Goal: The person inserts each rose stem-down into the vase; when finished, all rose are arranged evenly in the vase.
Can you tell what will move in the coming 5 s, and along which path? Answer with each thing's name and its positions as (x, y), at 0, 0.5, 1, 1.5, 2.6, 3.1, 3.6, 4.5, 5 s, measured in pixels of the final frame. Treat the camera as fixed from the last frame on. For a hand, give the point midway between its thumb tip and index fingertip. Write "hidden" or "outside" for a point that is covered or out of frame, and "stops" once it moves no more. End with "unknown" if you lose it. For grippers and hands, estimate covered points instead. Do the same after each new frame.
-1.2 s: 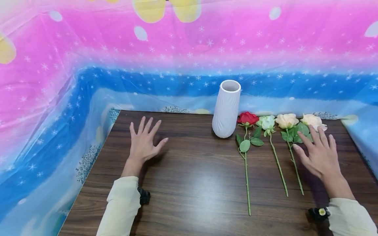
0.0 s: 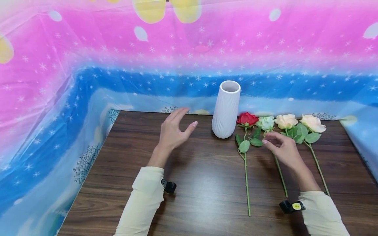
red rose: (245, 146) (245, 146) (245, 146) (244, 146) (249, 141) (256, 131) (259, 124) (269, 108) (279, 93)
left hand: (190, 116) (203, 110) (215, 98) (224, 91) stops
right hand: (256, 136) (244, 140) (239, 146) (240, 148) (241, 140) (247, 131) (250, 124) (261, 108) (269, 93)

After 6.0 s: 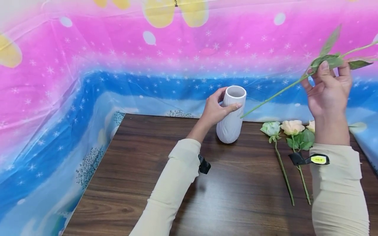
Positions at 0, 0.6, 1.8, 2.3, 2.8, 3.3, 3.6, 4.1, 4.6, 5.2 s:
red rose: (326, 62) (345, 40) (327, 43) (316, 49) (305, 51) (298, 53) (295, 54) (290, 55) (286, 55) (277, 58)
right hand: (317, 61) (337, 41) (319, 43) (309, 49) (297, 50) (290, 52) (286, 53) (281, 54) (278, 54) (269, 56)

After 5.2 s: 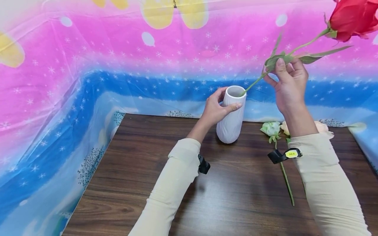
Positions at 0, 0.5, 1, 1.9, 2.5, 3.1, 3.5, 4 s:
red rose: (279, 61) (271, 64) (264, 68) (257, 74) (250, 79) (243, 85) (240, 88) (236, 89)
right hand: (270, 59) (263, 63) (256, 66) (248, 74) (242, 79) (235, 86) (235, 88) (247, 83)

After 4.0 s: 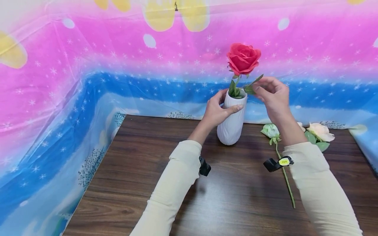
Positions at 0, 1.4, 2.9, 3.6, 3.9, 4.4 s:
right hand: (248, 85) (273, 141) (269, 148) (268, 150) (269, 149) (271, 147)

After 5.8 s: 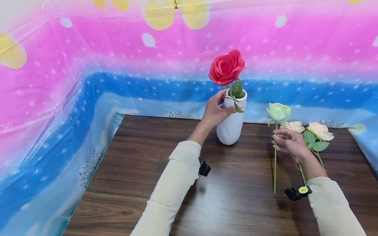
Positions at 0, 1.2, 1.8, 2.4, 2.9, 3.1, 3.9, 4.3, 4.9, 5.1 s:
pale green rose: (276, 134) (278, 121) (278, 107) (277, 98) (278, 82) (283, 73) (303, 57) (315, 49) (295, 55) (285, 58)
right hand: (265, 134) (270, 116) (271, 102) (271, 91) (274, 74) (280, 66) (305, 48) (317, 42) (294, 48) (283, 51)

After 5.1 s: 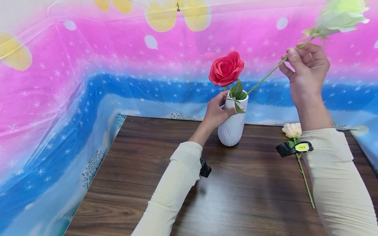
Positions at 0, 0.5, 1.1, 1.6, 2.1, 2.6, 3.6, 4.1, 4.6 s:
pale green rose: (286, 58) (265, 72) (252, 82) (247, 83) (243, 84) (243, 87) (242, 96) stops
right hand: (284, 52) (262, 66) (246, 78) (241, 79) (233, 83) (234, 84) (242, 91) (254, 108) (284, 130)

